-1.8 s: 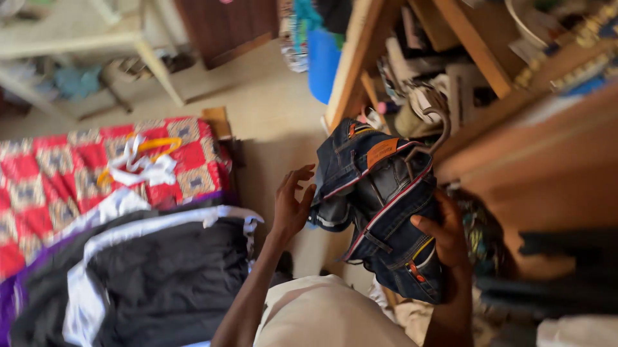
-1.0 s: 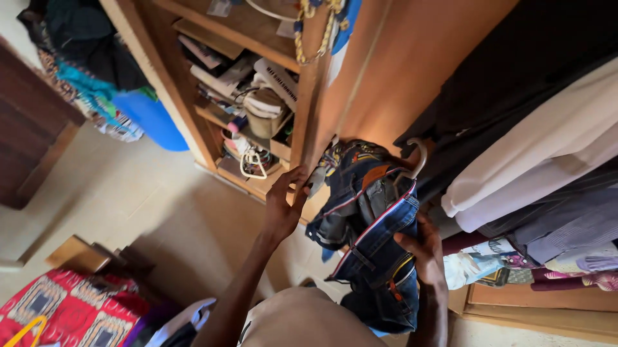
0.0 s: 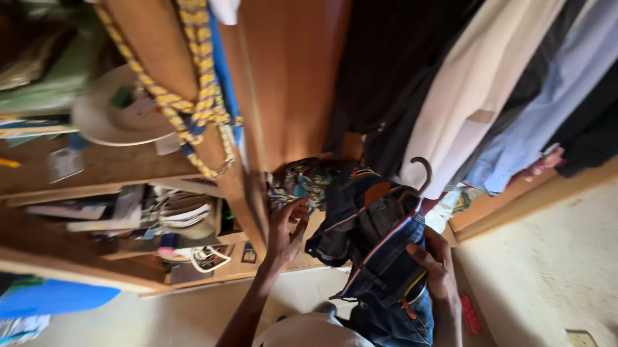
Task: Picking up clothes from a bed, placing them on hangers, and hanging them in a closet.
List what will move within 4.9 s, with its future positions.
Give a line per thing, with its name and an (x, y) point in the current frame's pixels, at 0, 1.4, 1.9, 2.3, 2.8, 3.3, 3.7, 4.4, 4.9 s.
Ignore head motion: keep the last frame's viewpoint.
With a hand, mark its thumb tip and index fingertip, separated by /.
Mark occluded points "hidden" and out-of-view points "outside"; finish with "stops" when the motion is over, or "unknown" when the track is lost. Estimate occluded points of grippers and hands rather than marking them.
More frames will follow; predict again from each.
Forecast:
dark blue jeans on a hanger: (377, 253) (409, 181) (440, 68) outside outside outside outside outside outside
left hand: (305, 218)/(306, 197) (337, 155)/(341, 132) outside outside outside outside outside outside outside
right hand: (414, 248)/(417, 225) (428, 190)/(426, 173) (462, 84)/(463, 62) outside outside outside outside outside outside

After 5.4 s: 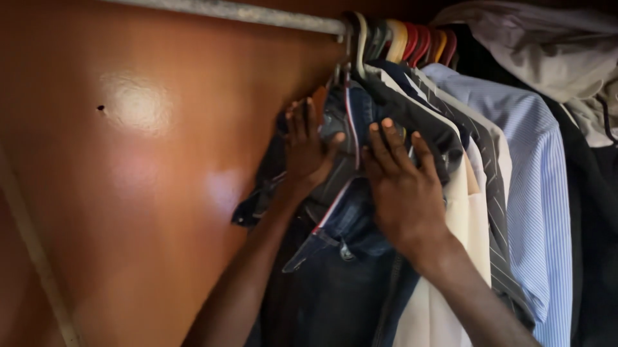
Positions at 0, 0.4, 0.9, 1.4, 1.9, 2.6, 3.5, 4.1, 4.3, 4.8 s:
dark blue jeans on a hanger: (338, 222) (356, 229) (318, 250) (318, 250) (318, 250) hidden hidden hidden hidden hidden
left hand: (343, 135)/(307, 100) (300, 208)/(272, 174) outside outside outside unknown
right hand: (376, 186)/(366, 149) (344, 258)/(344, 208) outside outside outside unknown

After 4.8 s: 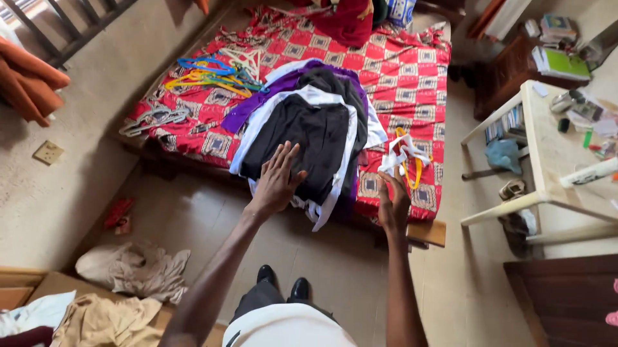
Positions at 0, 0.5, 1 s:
left hand: (304, 174)/(296, 146) (303, 176)/(293, 150) (294, 177)/(283, 150)
right hand: (383, 181)/(382, 174) (385, 186)/(384, 179) (359, 187)/(366, 173)

